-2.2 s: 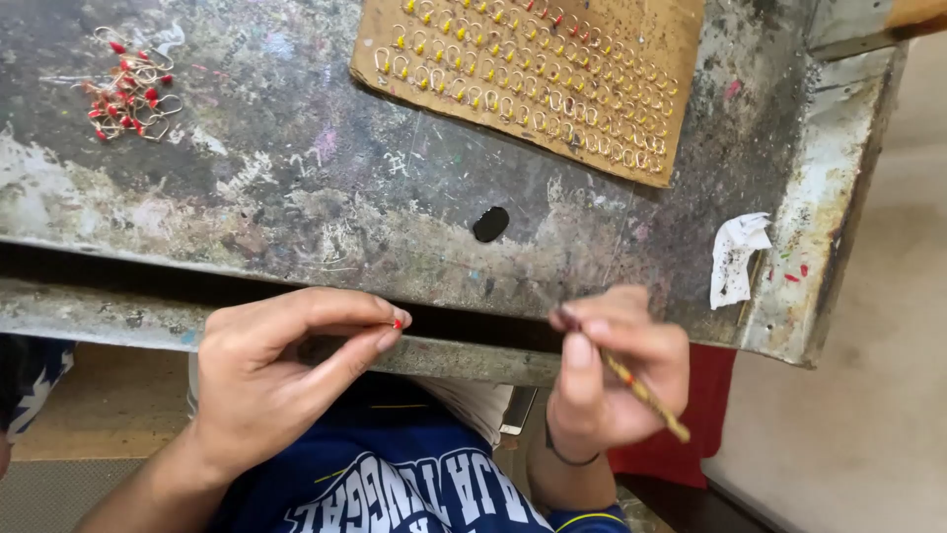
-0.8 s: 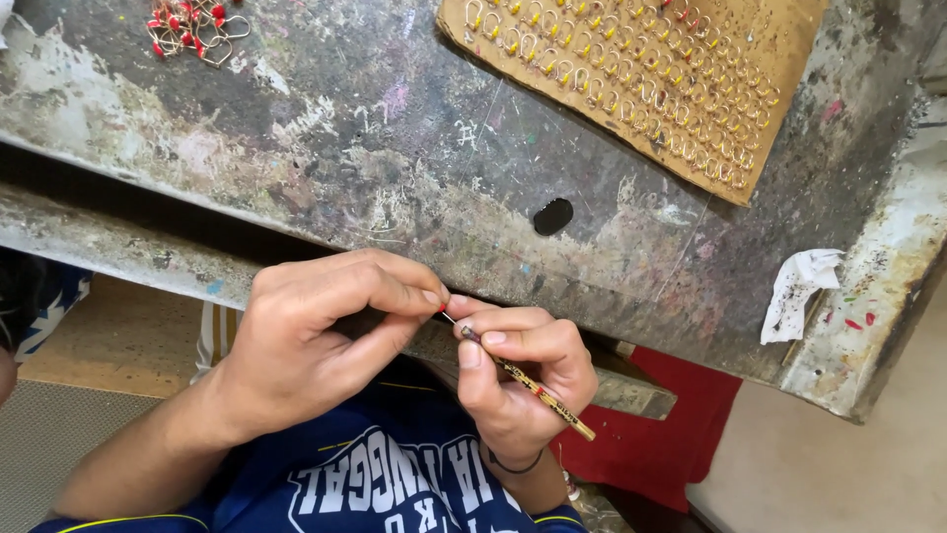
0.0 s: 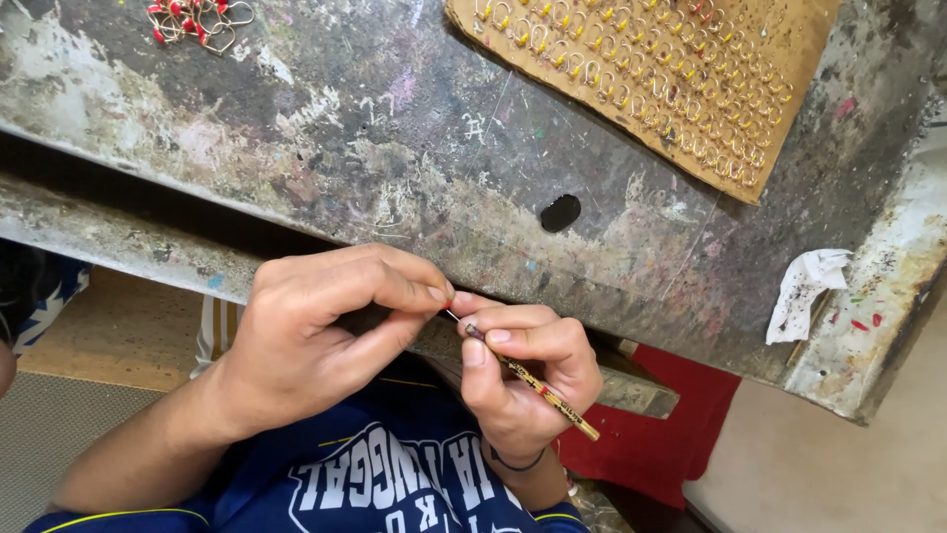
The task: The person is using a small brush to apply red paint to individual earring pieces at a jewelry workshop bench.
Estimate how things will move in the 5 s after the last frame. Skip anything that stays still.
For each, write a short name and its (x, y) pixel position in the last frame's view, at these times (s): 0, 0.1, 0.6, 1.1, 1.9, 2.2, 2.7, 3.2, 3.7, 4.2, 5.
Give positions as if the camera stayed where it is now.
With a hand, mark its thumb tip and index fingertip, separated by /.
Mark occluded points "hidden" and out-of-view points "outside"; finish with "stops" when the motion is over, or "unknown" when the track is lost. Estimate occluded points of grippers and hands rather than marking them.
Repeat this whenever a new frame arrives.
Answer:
thin yellow patterned paintbrush: (533, 382) (532, 382) (531, 383) (524, 390) (525, 388) (526, 387) (526, 387) (524, 388) (694, 339) (668, 290) (542, 391)
right hand: (473, 337)/(499, 345) (473, 337)/(499, 345) (473, 338)/(500, 345) (466, 340)/(493, 347) (468, 339)/(498, 345) (470, 339)/(497, 347) (467, 340)/(497, 346) (466, 340)/(493, 348) (635, 279)/(641, 278) (610, 242)/(614, 242) (480, 341)/(512, 356)

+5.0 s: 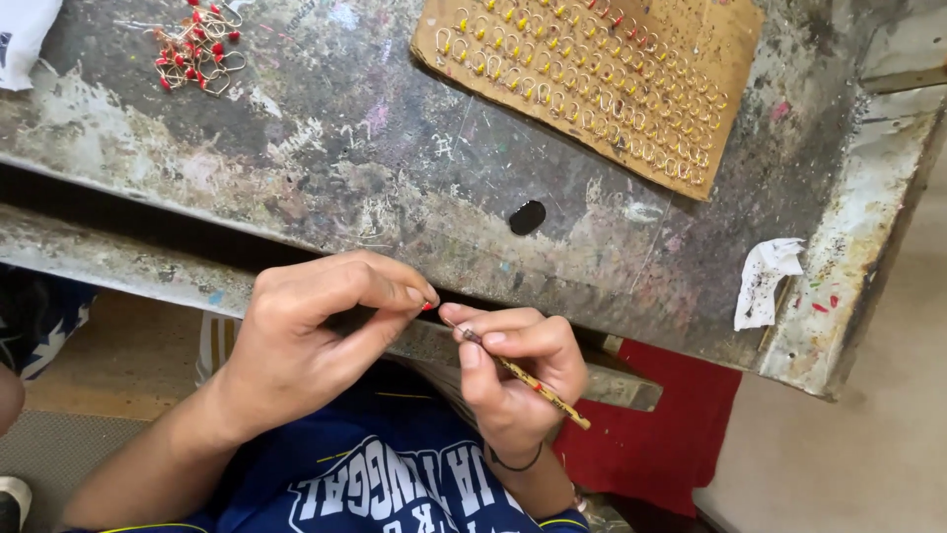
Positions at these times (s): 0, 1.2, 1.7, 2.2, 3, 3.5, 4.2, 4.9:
thin yellow patterned paintbrush: (524, 378) (517, 367) (516, 368) (514, 370) (635, 307) (622, 273) (510, 384) (508, 373)
right hand: (465, 336)/(494, 348) (459, 328)/(484, 338) (458, 329)/(483, 338) (457, 331)/(481, 340) (582, 258)/(589, 256) (576, 234)/(577, 233) (453, 347)/(485, 356) (449, 339)/(475, 345)

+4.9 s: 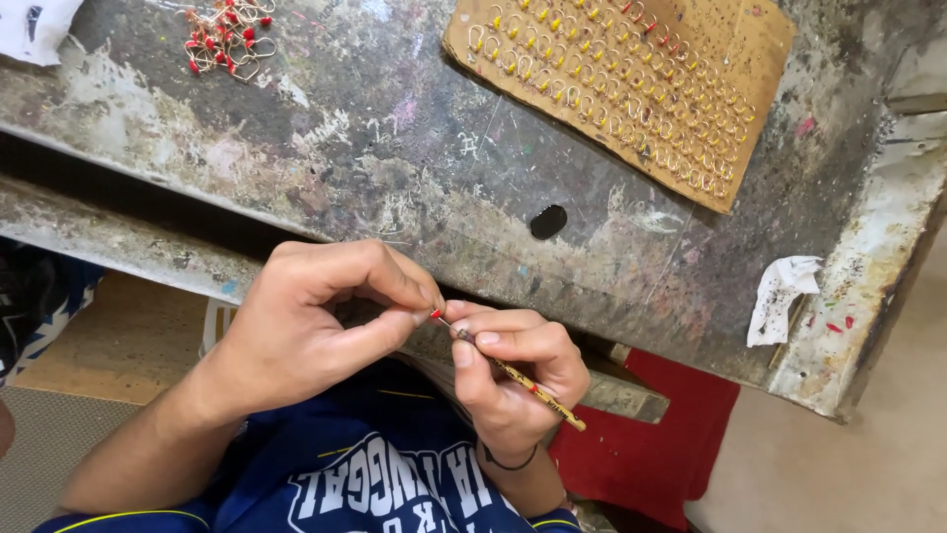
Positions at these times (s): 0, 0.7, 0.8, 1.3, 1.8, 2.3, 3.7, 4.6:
thin yellow patterned paintbrush: (519, 378) (520, 378) (520, 378) (518, 378) (656, 331) (643, 297) (519, 381) (524, 383)
right hand: (461, 340)/(487, 347) (459, 339)/(484, 346) (459, 339)/(484, 346) (460, 340)/(486, 348) (608, 272)/(613, 273) (594, 248)/(594, 250) (460, 342)/(484, 352) (470, 348)/(496, 353)

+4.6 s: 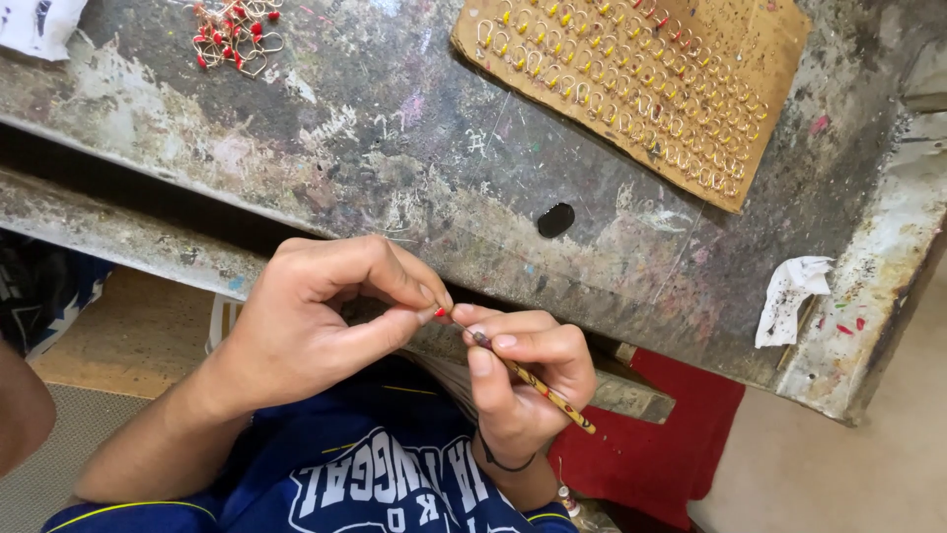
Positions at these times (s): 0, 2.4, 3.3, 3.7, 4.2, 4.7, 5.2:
thin yellow patterned paintbrush: (533, 381) (794, 403) (785, 399) stops
left hand: (426, 311)/(418, 315) outside (424, 163)/(441, 139) (376, 125)/(368, 123) (384, 97)/(365, 137) (395, 93)/(393, 115) (336, 85)/(366, 99)
right hand: (479, 345)/(505, 350) (774, 351)/(775, 351) (765, 347)/(767, 351) stops

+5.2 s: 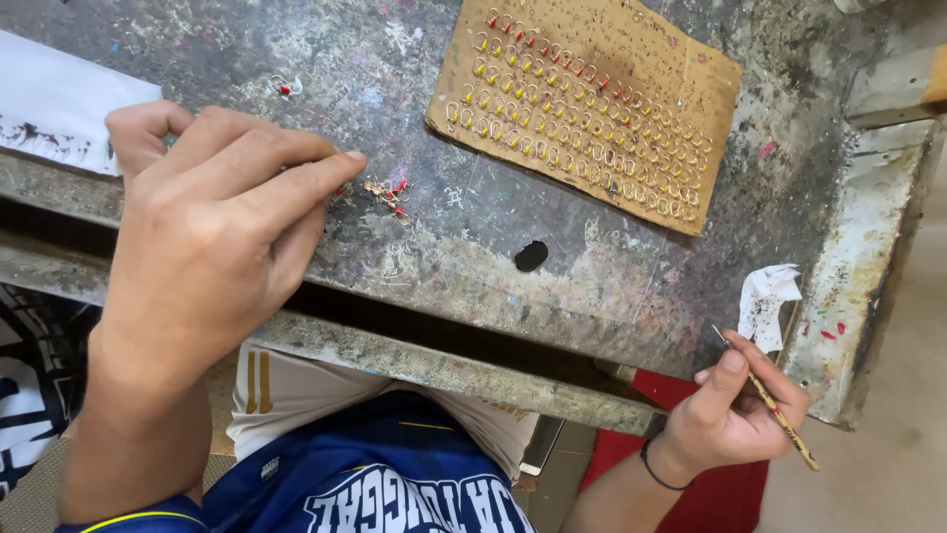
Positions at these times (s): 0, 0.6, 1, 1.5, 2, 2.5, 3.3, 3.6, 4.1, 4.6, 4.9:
left hand: (335, 162)/(358, 171) (393, 176)/(379, 185) (391, 172)/(396, 183) (368, 149)/(380, 177) (373, 158)/(392, 161) (395, 158)/(387, 172) (388, 153)/(381, 166) (366, 159)/(374, 184) (391, 171)/(409, 172) (378, 162)/(390, 174) (383, 153)/(392, 161)

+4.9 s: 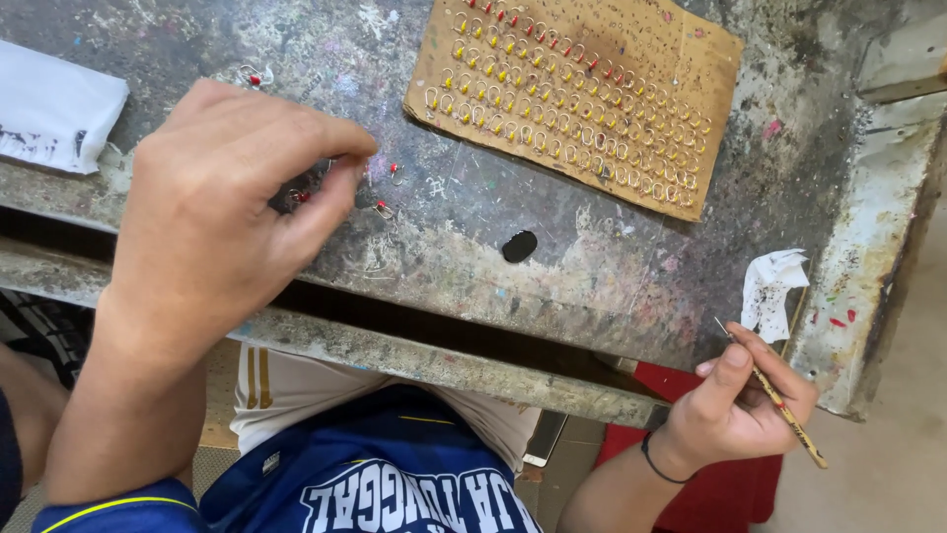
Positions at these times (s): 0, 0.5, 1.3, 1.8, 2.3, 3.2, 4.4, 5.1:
thin yellow patterned paintbrush: (775, 397) (779, 403) (801, 419) (801, 421) (802, 421) (812, 429) (617, 303) (629, 305)
red-tipped earring hook: hidden hidden hidden hidden hidden (335, 172) (422, 326) (431, 328)
left hand: (355, 146)/(364, 153) (359, 146)/(366, 145) (375, 154)/(367, 168) (389, 152)/(393, 153) (373, 188)/(392, 197) (319, 159)/(325, 173) (415, 328)/(412, 332) (419, 330)/(424, 334)
right hand: (746, 348)/(755, 352) (755, 359)/(759, 365) (797, 391)/(773, 356) (797, 395)/(773, 359) (798, 394)/(774, 358) (809, 404)/(778, 368) (581, 274)/(581, 277) (595, 275)/(597, 275)

